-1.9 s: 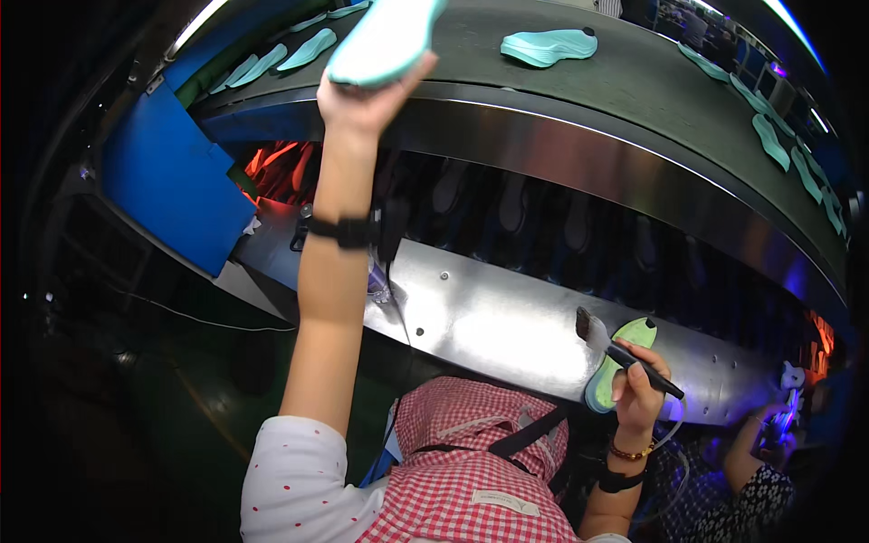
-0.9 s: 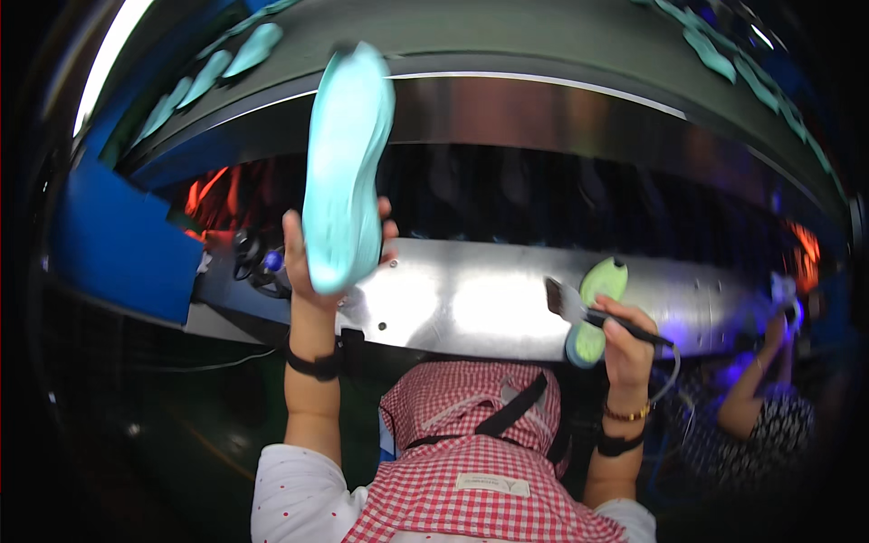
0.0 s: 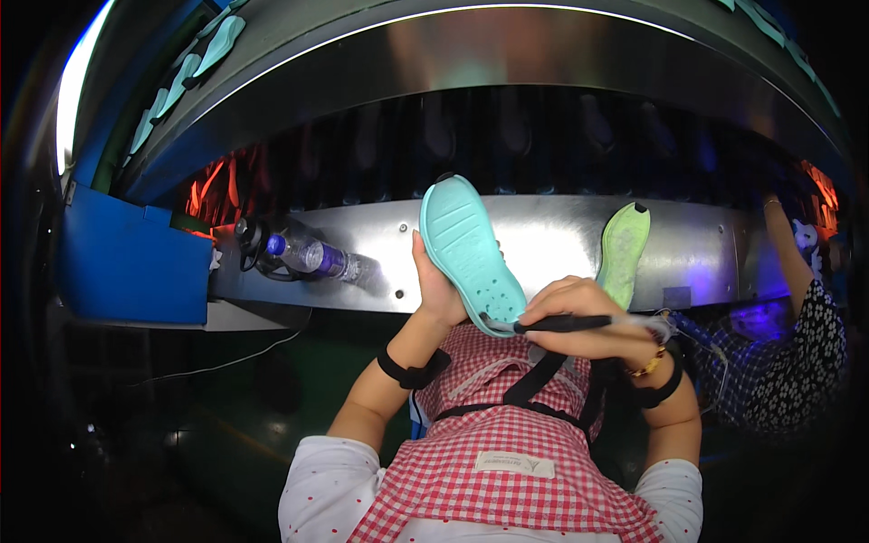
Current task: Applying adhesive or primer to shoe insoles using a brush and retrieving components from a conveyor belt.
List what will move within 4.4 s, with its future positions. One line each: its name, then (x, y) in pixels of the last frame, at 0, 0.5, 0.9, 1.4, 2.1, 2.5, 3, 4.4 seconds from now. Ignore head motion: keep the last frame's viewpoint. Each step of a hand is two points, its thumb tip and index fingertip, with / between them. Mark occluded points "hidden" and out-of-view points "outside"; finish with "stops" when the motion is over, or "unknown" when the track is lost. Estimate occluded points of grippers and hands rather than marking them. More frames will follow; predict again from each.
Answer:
black-handled glue brush: (546, 324) (560, 274) (559, 318) (562, 281) (583, 331) (596, 280) (554, 274) (562, 291)
turquoise shoe sole: (471, 255) (489, 257) (432, 230) (457, 193) (531, 278) (504, 264) (485, 274) (476, 192)
left hand: (414, 233)/(484, 223) (426, 222)/(502, 211) (357, 229)/(447, 186) (391, 215)/(471, 184) (505, 257)/(527, 262) (421, 247)/(477, 249) (418, 230)/(492, 218) (421, 222)/(479, 189)
right hand: (540, 338)/(530, 325) (546, 289)/(538, 267) (556, 330)/(548, 313) (570, 284)/(558, 268) (579, 347)/(563, 334) (593, 310)/(582, 292) (536, 290)/(532, 271) (551, 316)/(543, 291)

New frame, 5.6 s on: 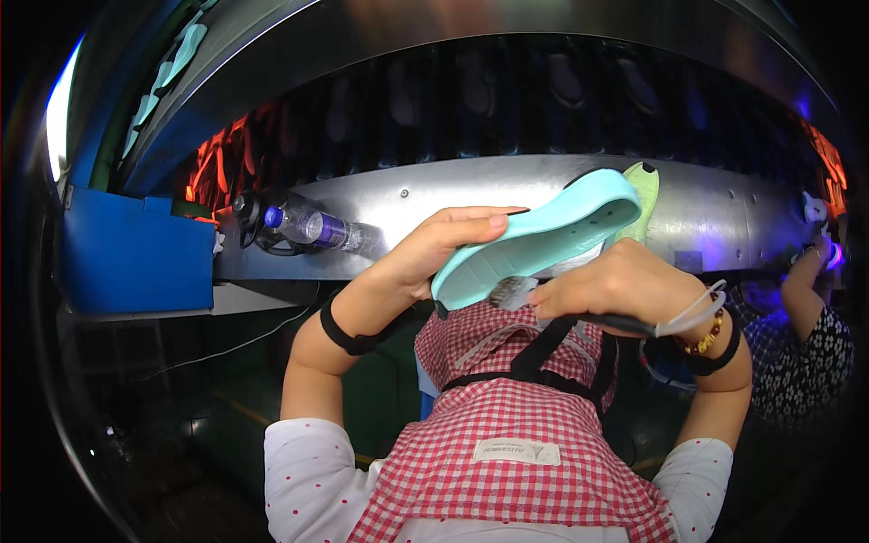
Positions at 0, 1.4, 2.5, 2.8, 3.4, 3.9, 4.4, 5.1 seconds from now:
black-handled glue brush: (577, 311) (601, 180) (675, 218) (671, 226) (638, 224) (639, 228) (646, 246) (583, 260)
turquoise shoe sole: (536, 242) (523, 205) (233, 16) (194, 44) stops
turquoise shoe sole: hidden hidden outside outside outside outside outside (493, 225)
left hand: (506, 220)/(535, 220) (487, 202)/(519, 192) (158, 66)/(202, 44) outside unknown
right hand: (579, 314)/(554, 306) (585, 191)/(588, 169) (673, 224)/(670, 196) (669, 231)/(666, 211) (636, 228)/(634, 214) (639, 231)/(634, 216) (646, 249)/(643, 233) (587, 268)/(579, 243)

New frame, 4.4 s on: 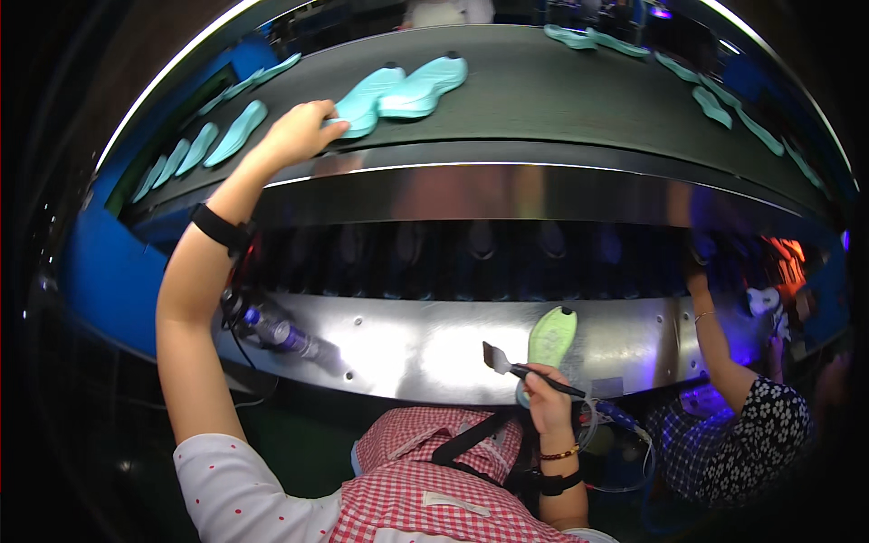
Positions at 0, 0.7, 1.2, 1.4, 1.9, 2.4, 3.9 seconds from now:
black-handled glue brush: (532, 375) (466, 378) (447, 341) (436, 391) (429, 402) (436, 398) (460, 404)
turquoise shoe sole: (364, 103) (423, 359) (453, 368) (426, 353) (427, 364) (385, 336) (448, 382)
left hand: (352, 126)/(336, 122) (355, 342)/(413, 344) (390, 342)/(436, 334) (371, 333)/(417, 329) (365, 331)/(417, 327) (318, 326)/(377, 307) (383, 361)/(420, 367)
right hand: (532, 377)/(530, 366) (468, 384)/(464, 368) (435, 346)/(436, 333) (428, 393)/(425, 378) (423, 401)/(416, 384) (436, 408)/(423, 392) (463, 422)/(447, 407)

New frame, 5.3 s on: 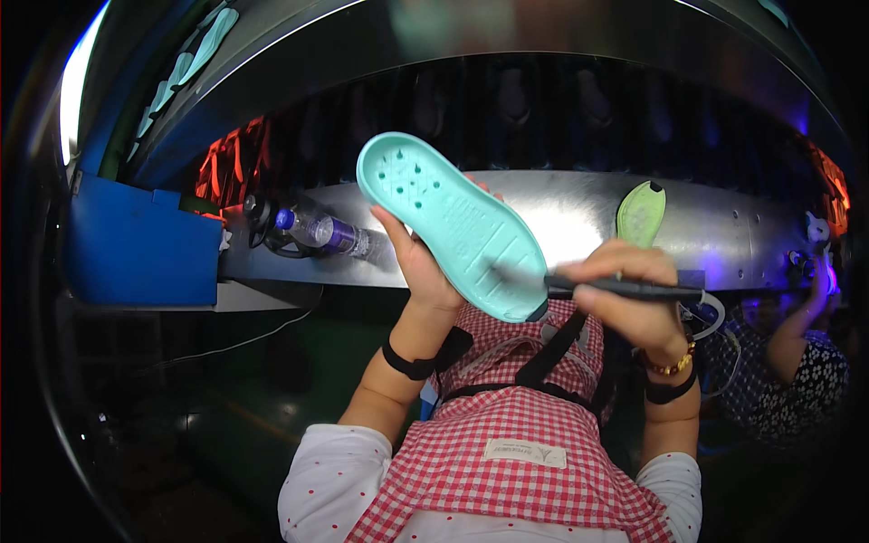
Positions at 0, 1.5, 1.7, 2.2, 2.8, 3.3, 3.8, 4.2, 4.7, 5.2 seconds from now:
black-handled glue brush: (591, 286) (586, 293) (588, 320) (610, 299) (585, 250) (588, 229) (631, 260) (583, 216) (622, 222) (608, 219)
turquoise shoe sole: (455, 227) (501, 150) (543, 215) (533, 248) (542, 206) (520, 201) (459, 139) (253, 3) stops
turquoise shoe sole: hidden hidden hidden hidden hidden hidden outside outside outside (473, 217)
left hand: (367, 213)/(457, 168) (413, 181)/(489, 154) (482, 201)/(525, 199) (502, 229)/(525, 229) (482, 204)/(528, 201) (473, 205)/(517, 199) (378, 169)/(431, 143) outside outside (431, 220)/(496, 211)
right hand: (568, 311)/(558, 287) (567, 328)/(555, 306) (574, 330)/(557, 316) (609, 310)/(585, 295) (575, 255)/(566, 235) (582, 228)/(579, 208) (630, 279)/(618, 249) (596, 260)/(586, 242) (614, 233)/(616, 210) (607, 222)/(603, 205)

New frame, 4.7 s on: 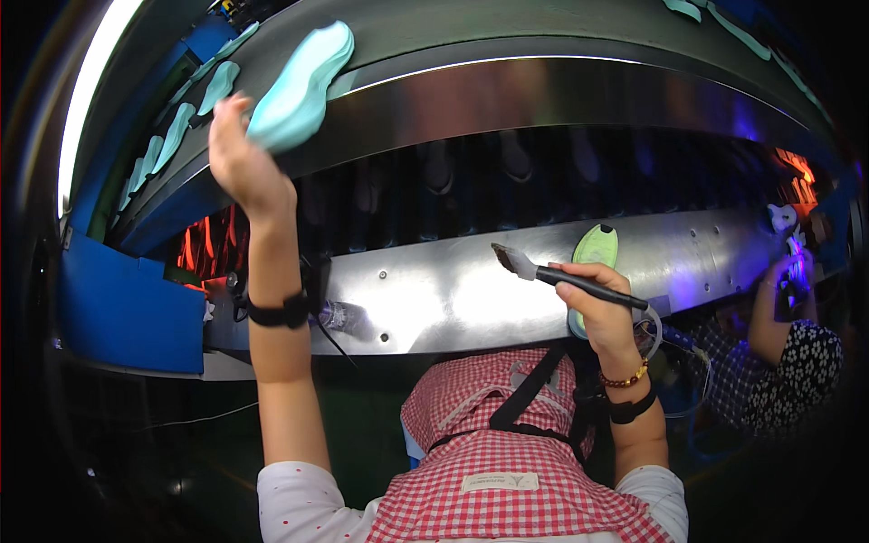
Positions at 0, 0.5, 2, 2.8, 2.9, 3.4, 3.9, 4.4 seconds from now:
black-handled glue brush: (568, 280) (555, 277) (525, 344) (514, 306) (513, 310) (537, 341) (563, 363) (549, 343)
turquoise shoe sole: (300, 88) (430, 291) (445, 293) (436, 230) (440, 233) (505, 271) (494, 315) (449, 308)
left hand: (248, 96)/(257, 88) (392, 297)/(453, 279) (383, 274)/(460, 251) (372, 282)/(437, 237) (390, 289)/(453, 247) (436, 278)/(484, 274) (447, 297)/(481, 311) (353, 298)/(413, 294)
right hand: (560, 292)/(560, 269) (554, 281)/(550, 264) (519, 355)/(503, 336) (520, 317)/(509, 301) (518, 314)/(506, 298) (527, 359)/(515, 340) (559, 376)/(539, 366) (541, 360)/(529, 343)

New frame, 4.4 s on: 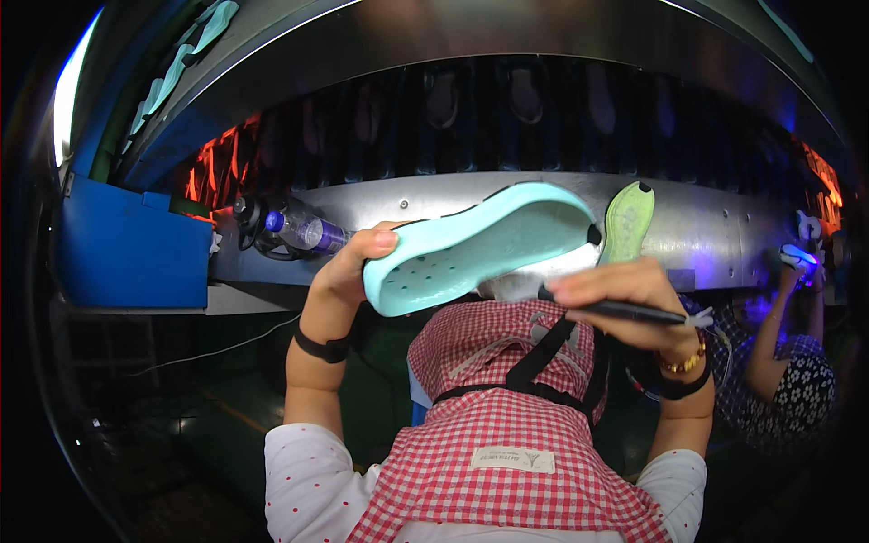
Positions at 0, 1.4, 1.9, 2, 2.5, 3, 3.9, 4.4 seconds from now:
black-handled glue brush: (587, 301) (549, 304) (540, 292) (546, 272) (556, 271) (577, 296) (576, 282) (565, 245)
turquoise shoe sole: (481, 248) (430, 209) (468, 178) (469, 172) (482, 146) (541, 232) (511, 237) (515, 212)
left hand: (370, 230)/(438, 229) (354, 197)/(444, 162) (408, 215)/(467, 177) (406, 212)/(467, 173) (403, 186)/(473, 155) (486, 209)/(520, 216) (471, 223)/(504, 227) (469, 214)/(512, 217)
right hand: (575, 319)/(566, 298) (541, 322)/(527, 302) (535, 290)/(524, 273) (535, 284)/(526, 266) (544, 294)/(532, 273) (565, 320)/(550, 309) (570, 301)/(553, 276) (558, 248)/(551, 233)

